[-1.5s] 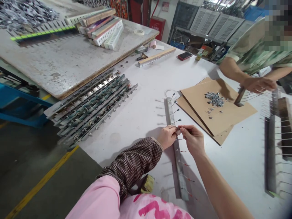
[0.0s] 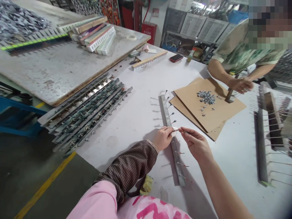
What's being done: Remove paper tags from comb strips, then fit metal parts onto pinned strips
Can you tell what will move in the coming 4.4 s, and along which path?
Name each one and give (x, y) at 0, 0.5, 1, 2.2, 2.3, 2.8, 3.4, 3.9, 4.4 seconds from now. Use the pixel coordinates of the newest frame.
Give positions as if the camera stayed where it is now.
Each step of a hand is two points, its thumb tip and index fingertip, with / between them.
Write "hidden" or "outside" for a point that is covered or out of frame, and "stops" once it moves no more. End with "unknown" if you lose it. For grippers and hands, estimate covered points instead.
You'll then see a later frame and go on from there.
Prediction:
grey pinned strip: (170, 136) (169, 137) (169, 137) (170, 136) (170, 135) (168, 131) stops
left hand: (175, 133)/(177, 131) (174, 133)/(176, 132) (174, 133)/(176, 131) (173, 133)/(173, 135) (173, 133)/(174, 134) (168, 128)/(170, 123) (174, 136)/(176, 135) stops
right hand: (185, 133)/(185, 130) (183, 130)/(181, 128) (182, 127)/(181, 128) (173, 131)/(172, 131) (173, 131)/(172, 131) (189, 137)/(190, 134) (180, 136)/(177, 131) (182, 132)/(184, 132) (179, 132)/(182, 135)

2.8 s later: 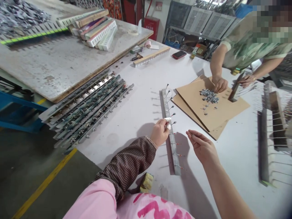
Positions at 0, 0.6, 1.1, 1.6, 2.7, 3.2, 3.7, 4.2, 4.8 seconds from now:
grey pinned strip: (169, 129) (170, 128) (170, 129) (170, 129) (170, 129) (169, 129) (169, 128) (166, 114) (167, 114)
left hand: (170, 127)/(172, 121) (175, 135)/(177, 134) (176, 135)/(177, 135) (174, 135)/(176, 136) (175, 135)/(176, 134) (175, 135)/(177, 134) (174, 134)/(175, 135) (166, 119)/(166, 115) (170, 127)/(173, 125)
right hand: (191, 136)/(192, 133) (181, 134)/(179, 130) (184, 131)/(186, 131) (181, 131)/(184, 134) (179, 132)/(182, 134) (181, 134)/(180, 134) (177, 133)/(175, 133) (201, 107)/(213, 100) (204, 99)/(205, 100)

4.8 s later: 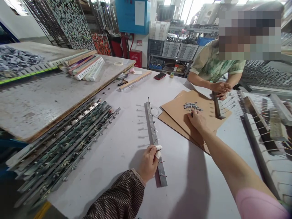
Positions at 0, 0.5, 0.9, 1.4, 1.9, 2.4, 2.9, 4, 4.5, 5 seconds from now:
grey pinned strip: (154, 137) (154, 141) (154, 142) (154, 145) (155, 145) (154, 145) (154, 145) (152, 145) (153, 145) (151, 146)
handful of small metal parts: (194, 114) (202, 118) (202, 120) (199, 133) (181, 168) (173, 168) (171, 169) (172, 169) (181, 171) (180, 181)
left hand: (159, 153)/(162, 149) (159, 155)/(163, 154) (159, 157)/(163, 155) (160, 159)/(164, 157) (161, 159)/(164, 158) (162, 160)/(164, 158) (162, 160)/(163, 159) (165, 163)/(165, 157) (164, 161)/(165, 153) (166, 168)/(166, 164)
right hand: (189, 114)/(190, 114) (201, 108)/(205, 113) (202, 111)/(202, 114) (197, 121)/(196, 125) (176, 155)/(176, 156) (168, 155)/(167, 155) (165, 157)/(165, 157) (166, 156)/(166, 155) (174, 161)/(175, 154) (171, 167)/(175, 165)

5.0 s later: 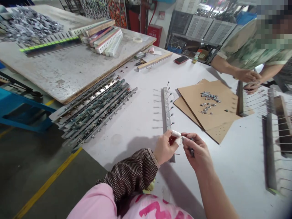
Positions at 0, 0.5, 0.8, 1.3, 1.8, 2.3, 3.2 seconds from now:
grey pinned strip: (167, 122) (169, 122) (169, 122) (167, 122) (168, 122) (169, 122) (167, 115)
handful of small metal parts: (192, 150) (194, 152) (193, 149) (190, 149) (193, 151) (195, 158) (187, 153)
left hand: (180, 140)/(180, 137) (178, 147)/(180, 141) (174, 145)/(177, 143) (175, 144)/(177, 144) (179, 148)/(181, 143) (178, 143)/(181, 140) (174, 144)/(176, 143)
right hand: (186, 139)/(189, 139) (187, 142)/(186, 139) (183, 145)/(180, 142) (183, 144)/(179, 143) (189, 140)/(186, 140) (190, 146)/(188, 143) (182, 142)/(182, 143)

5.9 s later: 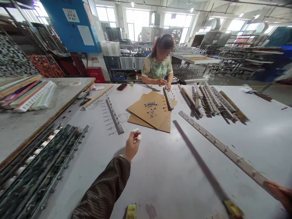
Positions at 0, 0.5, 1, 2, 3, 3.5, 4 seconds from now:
beige pinned strip: hidden (176, 159) (172, 156) (153, 176) (156, 180) stops
left hand: (141, 136)/(138, 130) (133, 160)/(135, 157) outside/(191, 210) (137, 144)/(139, 141) (139, 145)/(140, 146) (138, 146)/(137, 141) (139, 144)/(139, 140)

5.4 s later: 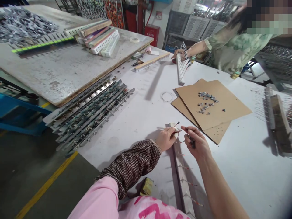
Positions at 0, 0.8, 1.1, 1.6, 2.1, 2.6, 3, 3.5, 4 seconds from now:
handful of small metal parts: (192, 142) (184, 135) (184, 135) (184, 135) (184, 135) (185, 139) (185, 139) (186, 140) (186, 146)
right hand: (188, 130)/(188, 129) (183, 128)/(184, 129) (183, 128)/(184, 129) (184, 128)/(186, 129) (184, 128)/(185, 129) (183, 131)/(183, 132) (182, 130)/(181, 129) (183, 130)/(182, 129) (177, 146)/(178, 144)

